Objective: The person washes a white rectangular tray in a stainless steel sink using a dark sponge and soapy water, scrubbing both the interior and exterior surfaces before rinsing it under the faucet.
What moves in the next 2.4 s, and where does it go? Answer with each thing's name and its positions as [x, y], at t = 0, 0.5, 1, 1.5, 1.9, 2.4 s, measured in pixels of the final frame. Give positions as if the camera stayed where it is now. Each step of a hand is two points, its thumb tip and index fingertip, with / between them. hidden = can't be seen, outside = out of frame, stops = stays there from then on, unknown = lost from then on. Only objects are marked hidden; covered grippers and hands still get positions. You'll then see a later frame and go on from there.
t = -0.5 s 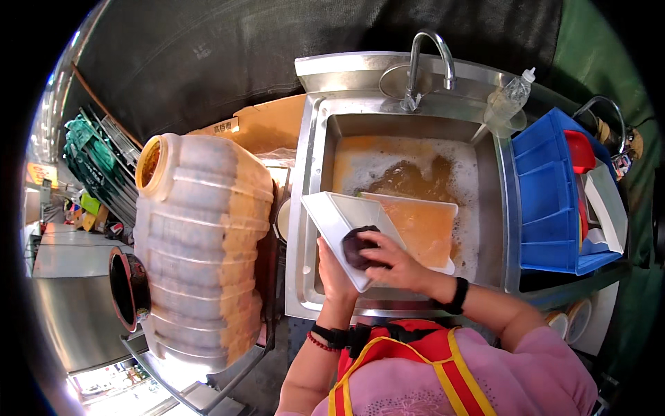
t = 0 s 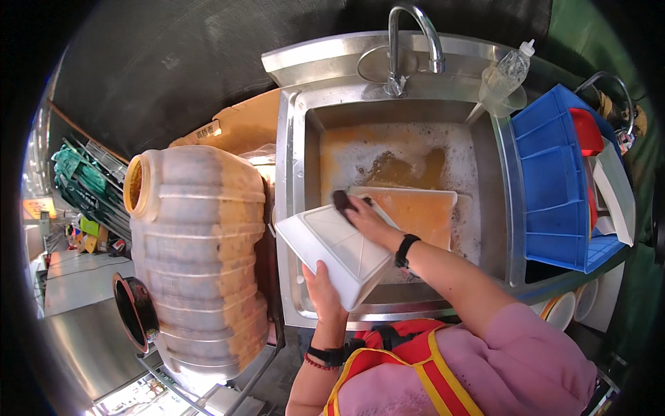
dark scouring sponge: [346, 206] [347, 229] [359, 232] [391, 232] [332, 249] [393, 181]
left hand: [317, 263]/[309, 254] [309, 272]/[308, 264] [305, 277]/[307, 272] [308, 276]/[311, 272] [309, 279]/[308, 272] [315, 283]/[317, 280]
right hand: [345, 214]/[345, 201] [351, 238]/[350, 224] [362, 241]/[361, 230] [390, 240]/[390, 228] [333, 274]/[325, 255] [395, 164]/[391, 165]

